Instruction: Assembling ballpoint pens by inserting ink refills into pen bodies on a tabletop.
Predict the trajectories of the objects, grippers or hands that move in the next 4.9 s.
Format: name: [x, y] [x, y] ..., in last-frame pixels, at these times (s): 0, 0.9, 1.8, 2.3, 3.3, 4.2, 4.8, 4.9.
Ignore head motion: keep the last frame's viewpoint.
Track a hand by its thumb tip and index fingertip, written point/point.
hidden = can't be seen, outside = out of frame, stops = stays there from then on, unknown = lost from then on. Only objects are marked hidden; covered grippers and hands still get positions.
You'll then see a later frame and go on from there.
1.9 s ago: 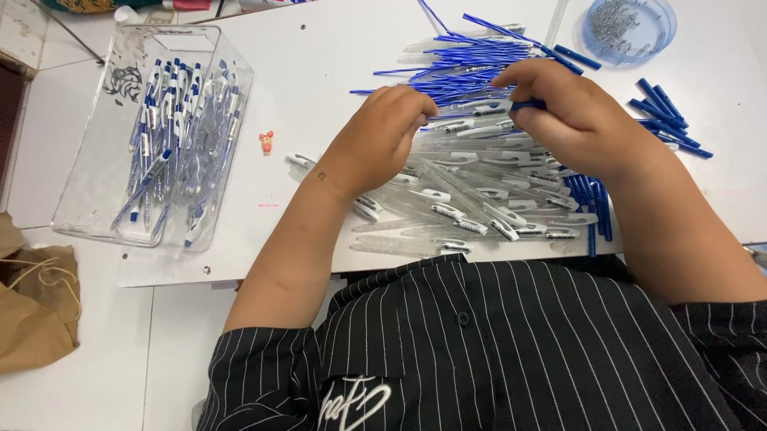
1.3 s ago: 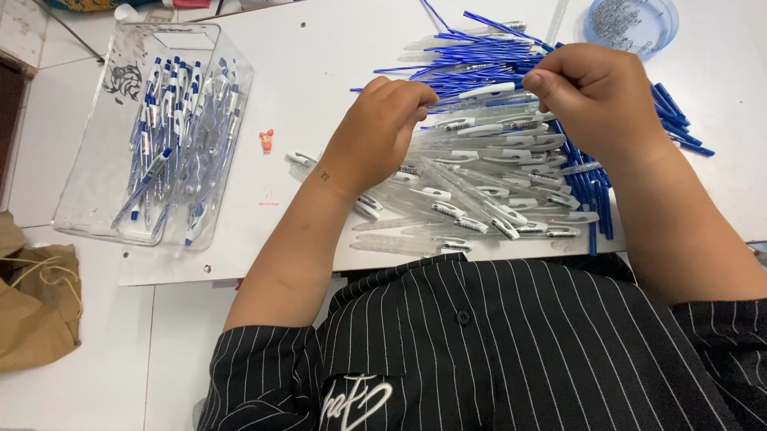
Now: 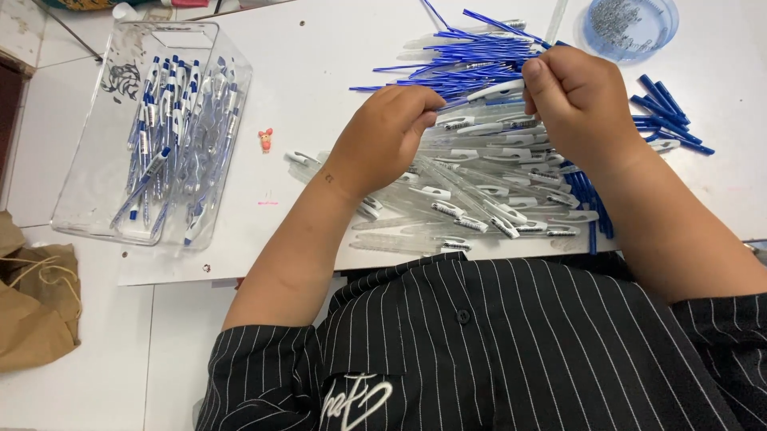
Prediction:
clear pen barrel with white clip: [470, 98] [142, 67] hidden hidden hidden hidden hidden hidden
clear pen barrel with white clip: hidden hidden hidden [420, 98] [433, 110] [438, 107] stops
dark blue pen plunger: [526, 83] [150, 25] hidden hidden hidden hidden hidden hidden
left hand: [431, 116]/[440, 110] [135, 89]/[126, 71] [416, 131]/[418, 136] [404, 107]/[411, 103] [418, 119]/[424, 116] [424, 116]/[431, 115] stops
right hand: [532, 64]/[528, 104] outside/[655, 55] [631, 26]/[635, 37] [636, 32]/[641, 31] [618, 37]/[619, 44] [574, 45]/[569, 29] [511, 86]/[498, 86] [511, 86]/[497, 86]

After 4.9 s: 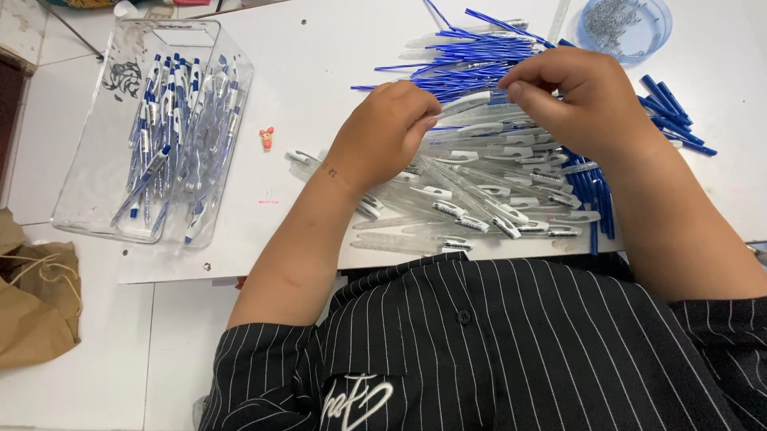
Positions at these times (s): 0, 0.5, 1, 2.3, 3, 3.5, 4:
thin blue ink refill: hidden hidden [512, 70] [552, 64] [429, 108] hidden hidden
dark blue pen plunger: [657, 95] [657, 95] [657, 95] [657, 95] [657, 95] [635, 71] [548, 74]
right hand: [514, 85]/[500, 85] [530, 57]/[529, 72] [521, 80]/[523, 64] [497, 95]/[497, 83] [647, 83]/[673, 81] [628, 62]/[634, 66] [561, 60]/[566, 45]

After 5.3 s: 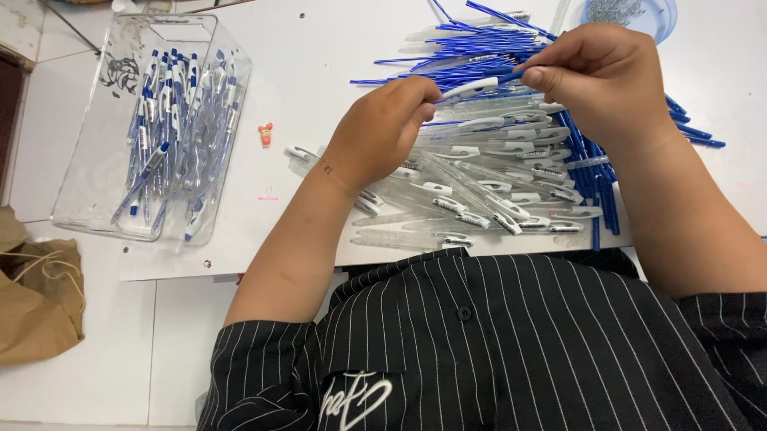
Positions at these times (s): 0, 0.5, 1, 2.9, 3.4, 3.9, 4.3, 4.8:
clear pen barrel with white clip: [445, 96] [449, 101] [453, 108] [193, 101] stops
clear pen barrel with white clip: hidden hidden hidden [455, 147] [431, 114] [432, 109] [446, 112] [453, 124]
dark blue pen plunger: [516, 74] [507, 87] hidden hidden hidden hidden hidden hidden
left hand: [427, 109]/[433, 104] [435, 112]/[440, 106] [437, 118]/[437, 119] [454, 148]/[458, 146] [436, 113]/[436, 113] [430, 109]/[434, 107] [444, 113]/[445, 112] [457, 129]/[460, 123]
right hand: [522, 73]/[531, 68] [514, 85]/[505, 91] [511, 75]/[511, 126] outside/[621, 2] [619, 24]/[633, 29] outside/[614, 18] [486, 106]/[480, 105] [472, 122]/[475, 108]

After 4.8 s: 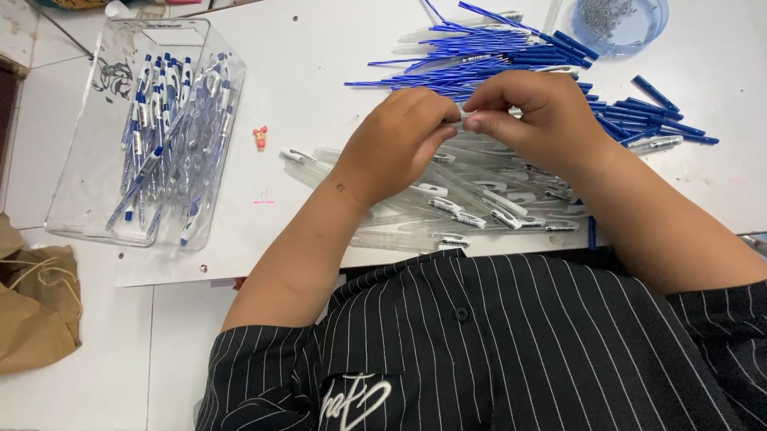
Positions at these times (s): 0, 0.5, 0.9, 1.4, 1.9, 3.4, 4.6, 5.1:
clear pen barrel with white clip: [448, 125] [426, 93] [431, 101] [434, 106] [434, 104] [422, 102] [425, 116] [431, 117]
thin blue ink refill: hidden hidden hidden [475, 85] [455, 57] hidden hidden hidden
dark blue pen plunger: [656, 93] [656, 93] [656, 93] [656, 93] [656, 93] [651, 97] [486, 92] [478, 101]
left hand: [453, 130]/[455, 124] [425, 101]/[434, 87] [428, 109]/[435, 95] [430, 115]/[439, 100] [432, 112]/[441, 96] [424, 110]/[425, 96] [442, 122]/[442, 100] [445, 123]/[446, 106]
right hand: [467, 123]/[470, 109] [552, 36]/[548, 37] [506, 77]/[503, 75] [489, 86]/[492, 81] [501, 69]/[484, 62] [631, 81]/[644, 77] [516, 80]/[518, 68] [499, 91]/[489, 87]

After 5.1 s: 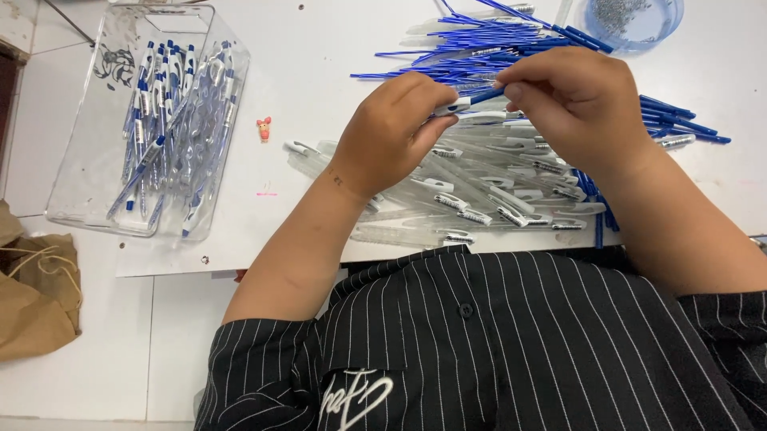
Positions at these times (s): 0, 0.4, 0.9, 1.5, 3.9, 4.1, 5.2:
clear pen barrel with white clip: [439, 111] [461, 126] [453, 100] [452, 104] hidden hidden hidden
dark blue pen plunger: [487, 96] [479, 119] [508, 84] [506, 97] hidden hidden hidden
left hand: [452, 118]/[454, 100] [469, 133]/[468, 117] [447, 116]/[444, 110] [446, 116]/[445, 108] [413, 100]/[418, 102] [415, 102]/[416, 101] [429, 107]/[429, 108]
right hand: [509, 86]/[499, 81] [494, 104]/[475, 98] [518, 73]/[505, 67] [510, 86]/[509, 106] unknown

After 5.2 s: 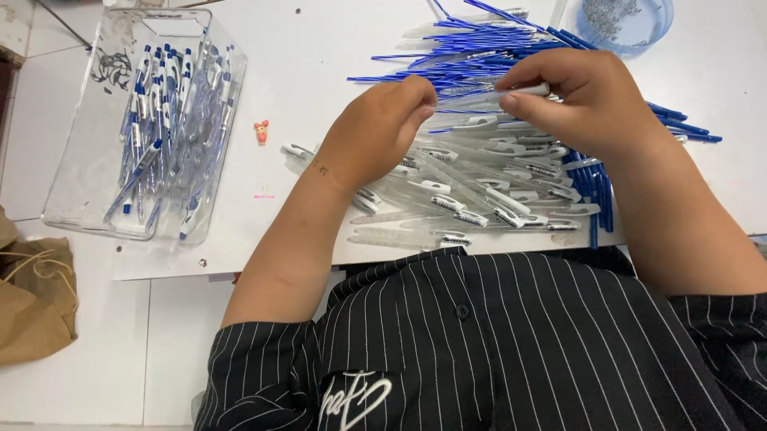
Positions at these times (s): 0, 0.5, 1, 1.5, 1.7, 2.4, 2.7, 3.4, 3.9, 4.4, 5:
clear pen barrel with white clip: [485, 97] [436, 75] [418, 65] [428, 72] [429, 73] [433, 76] [434, 76] [441, 95] [446, 97] [426, 73] [435, 86]
thin blue ink refill: hidden hidden hidden hidden hidden [507, 68] [514, 50] [553, 34] [550, 47] [423, 76] [430, 89]
left hand: [427, 109]/[427, 111] [427, 95]/[428, 85] [406, 79]/[408, 67] [413, 88]/[418, 75] [415, 89]/[418, 76] [417, 93]/[419, 81] [416, 94]/[420, 83] [427, 105]/[429, 96] [430, 107]/[433, 98] [414, 93]/[414, 77] [419, 103]/[419, 88]
right hand: [508, 95]/[500, 88] [548, 48]/[547, 30] [639, 23]/[644, 18] [535, 64]/[526, 62] [518, 65]/[514, 57] [517, 72]/[517, 76] [526, 49]/[524, 53] [535, 45]/[544, 34] [503, 74]/[507, 61] [596, 46]/[607, 36] [632, 88]/[639, 89]

